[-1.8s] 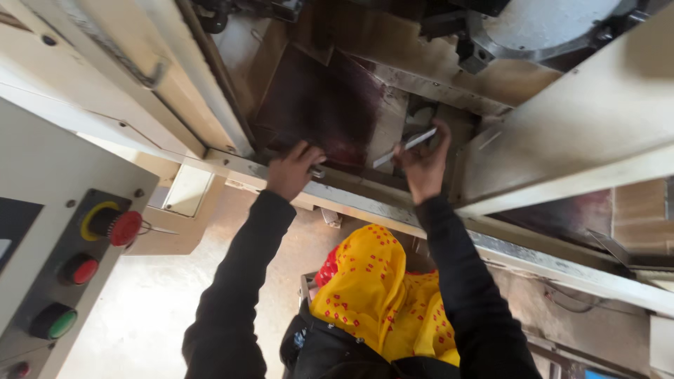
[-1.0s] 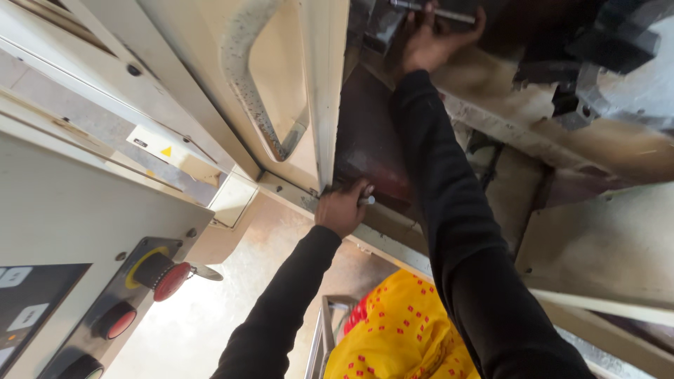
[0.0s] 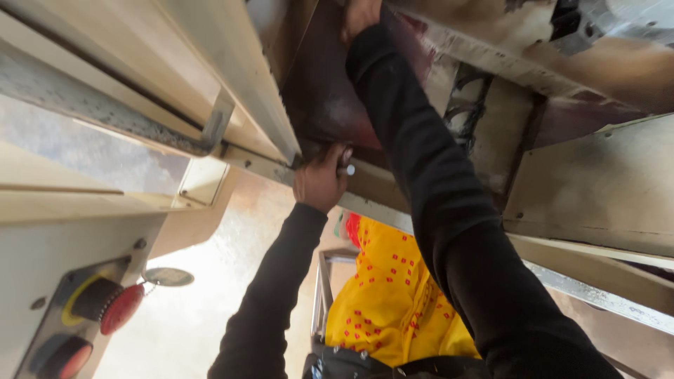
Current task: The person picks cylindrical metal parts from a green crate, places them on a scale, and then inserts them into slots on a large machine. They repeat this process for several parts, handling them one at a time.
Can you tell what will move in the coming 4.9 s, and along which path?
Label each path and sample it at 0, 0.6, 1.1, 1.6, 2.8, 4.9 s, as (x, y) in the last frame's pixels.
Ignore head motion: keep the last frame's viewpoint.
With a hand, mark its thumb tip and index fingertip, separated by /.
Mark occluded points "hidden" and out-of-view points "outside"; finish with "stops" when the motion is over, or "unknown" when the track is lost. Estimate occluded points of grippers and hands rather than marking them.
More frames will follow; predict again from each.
steel rod: (347, 171) (342, 171) (446, 234) hidden (606, 280) (587, 278)
left hand: (345, 163)/(345, 146) (343, 165)/(344, 150) (476, 220)/(478, 202) outside (601, 285)/(601, 275) (580, 288)/(584, 271)
right hand: outside outside (451, 249)/(458, 222) outside (659, 283)/outside outside

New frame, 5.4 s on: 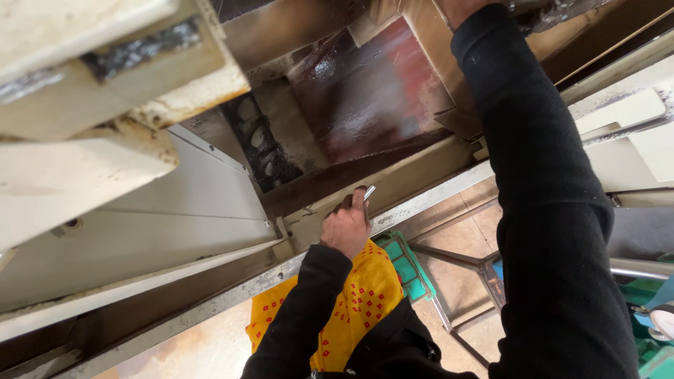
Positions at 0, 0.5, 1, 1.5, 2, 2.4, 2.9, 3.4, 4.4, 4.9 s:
steel rod: (365, 195) (367, 195) (369, 190) (369, 191) (373, 187) (373, 184) (370, 185) (273, 283) outside outside
cream sliding machine door: (627, 111) (627, 111) (627, 111) (627, 111) (627, 111) (627, 110) (612, 122) (388, 223) (346, 192) (355, 173)
left hand: (366, 205)/(361, 190) (366, 207)/(360, 190) (367, 209)/(363, 187) (365, 202)/(363, 190) (371, 202)/(366, 189) (371, 198)/(368, 185) (370, 188)/(369, 175) (294, 270)/(292, 248) outside outside

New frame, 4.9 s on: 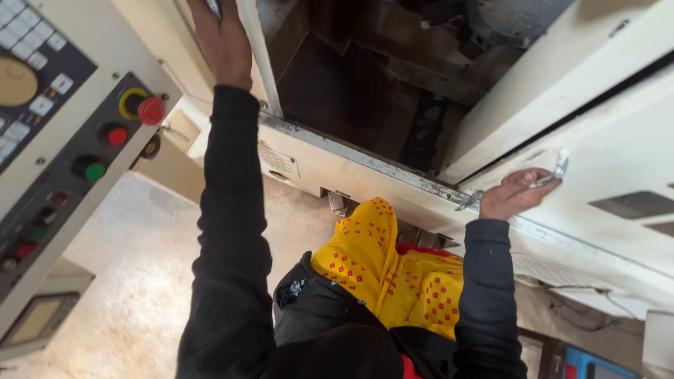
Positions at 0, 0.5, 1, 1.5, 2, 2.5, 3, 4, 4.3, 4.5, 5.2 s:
steel rod: (214, 7) (349, 73) (479, 143) (468, 196) (461, 226) stops
machined steel rod: hidden hidden (492, 211) (499, 315) outside outside outside outside outside outside outside
cream sliding machine door: (221, 47) (268, 57) (359, 103) (417, 142) stops
cream sliding machine door: (600, 179) (626, 182) (583, 230) (571, 179) stops
left hand: outside (368, 71)/(363, 58) (488, 151)/(499, 131) (478, 281)/(502, 251) (471, 225)/(486, 227) stops
right hand: (532, 175)/(543, 164) (532, 174)/(531, 173) (488, 206)/(501, 194) (484, 328)/(489, 325) outside outside outside outside outside outside outside

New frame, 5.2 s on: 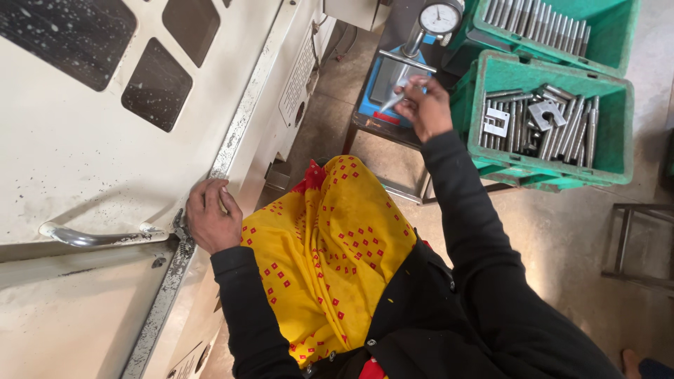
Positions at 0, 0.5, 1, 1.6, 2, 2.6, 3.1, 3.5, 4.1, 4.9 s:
machined steel rod: (398, 98) (413, 87) (416, 71) (415, 66) (414, 66) (412, 90) (413, 72) (412, 69) (414, 105) (599, 141)
left hand: (222, 190)/(223, 181) (223, 190)/(225, 182) (224, 191)/(225, 182) (224, 191)/(225, 182) (223, 190)/(225, 182) (224, 191)/(225, 183) (223, 191)/(225, 183) (223, 191)/(224, 183) (218, 193)/(220, 186) (389, 151)/(408, 124)
right hand: (408, 86)/(411, 81) (404, 93)/(421, 80) (402, 86)/(414, 81) (404, 77)/(415, 73) (404, 75)/(414, 70) (400, 103)/(408, 95) (402, 83)/(412, 75) (401, 81)/(412, 72) (417, 100)/(411, 105) (589, 125)/(589, 117)

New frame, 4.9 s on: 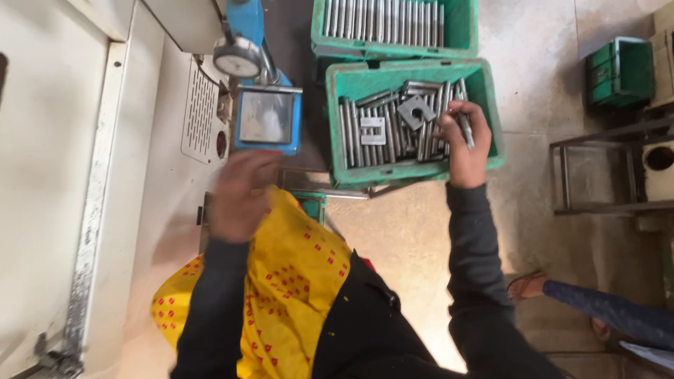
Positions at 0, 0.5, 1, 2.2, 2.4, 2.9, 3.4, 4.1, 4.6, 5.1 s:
machined steel rod: (464, 127) (477, 113) (461, 115) (176, 325) (177, 349) (163, 360) (155, 371) (311, 188) (388, 97) (242, 241)
grey gauge plate with round notch: (416, 111) (417, 116) (275, 215) (180, 328) (171, 333) (169, 361) (165, 368) (194, 373) (207, 346) (250, 316)
silver slotted gauge plate: (373, 131) (373, 131) (373, 131) (373, 131) (373, 131) (373, 131) (373, 131) (373, 131) (312, 190) (262, 239)
left hand: (263, 194)/(270, 163) (415, 119)/(403, 96) (266, 197)/(275, 197) (162, 316)/(177, 306) (151, 324)/(166, 311) (145, 350)/(165, 335) (143, 360)/(163, 343) (168, 360)/(184, 349) (188, 344)/(193, 332) (230, 295)/(233, 282)
right hand: (450, 115)/(452, 105) (488, 133)/(481, 96) (473, 123)/(460, 97) (193, 319)/(190, 317) (182, 352)/(185, 345) (179, 355)/(181, 348) (175, 365)/(164, 355) (317, 211)/(308, 190) (385, 125)/(402, 98) (267, 236)/(260, 225)

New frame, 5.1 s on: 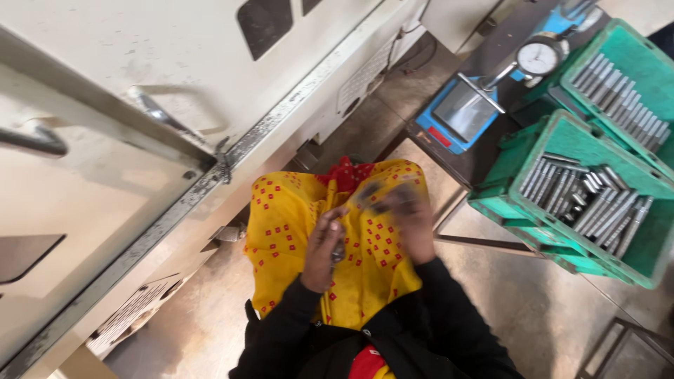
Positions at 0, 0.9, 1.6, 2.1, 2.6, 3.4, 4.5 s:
steel rod: hidden (302, 260) (322, 271) (344, 256) (365, 240) hidden hidden
machined steel rod: (368, 193) (298, 225) (339, 246) (542, 163) (611, 135) hidden hidden
grey gauge plate with round notch: (337, 251) hidden hidden (358, 239) (379, 225) (394, 240) hidden
silver slotted gauge plate: (388, 202) (311, 226) (338, 228) (366, 220) (386, 209) (392, 220) (525, 204)
left hand: (333, 224)/(338, 216) (297, 217)/(316, 231) (324, 219)/(336, 235) (359, 211)/(361, 231) (378, 202)/(381, 222) (387, 212)/(393, 203) (338, 239)/(347, 236)
right hand: (391, 203)/(390, 191) (319, 235)/(319, 223) (336, 254)/(350, 248) (543, 193)/(543, 190) (618, 137)/(615, 135) (411, 225)/(408, 218) (582, 194)/(615, 179)

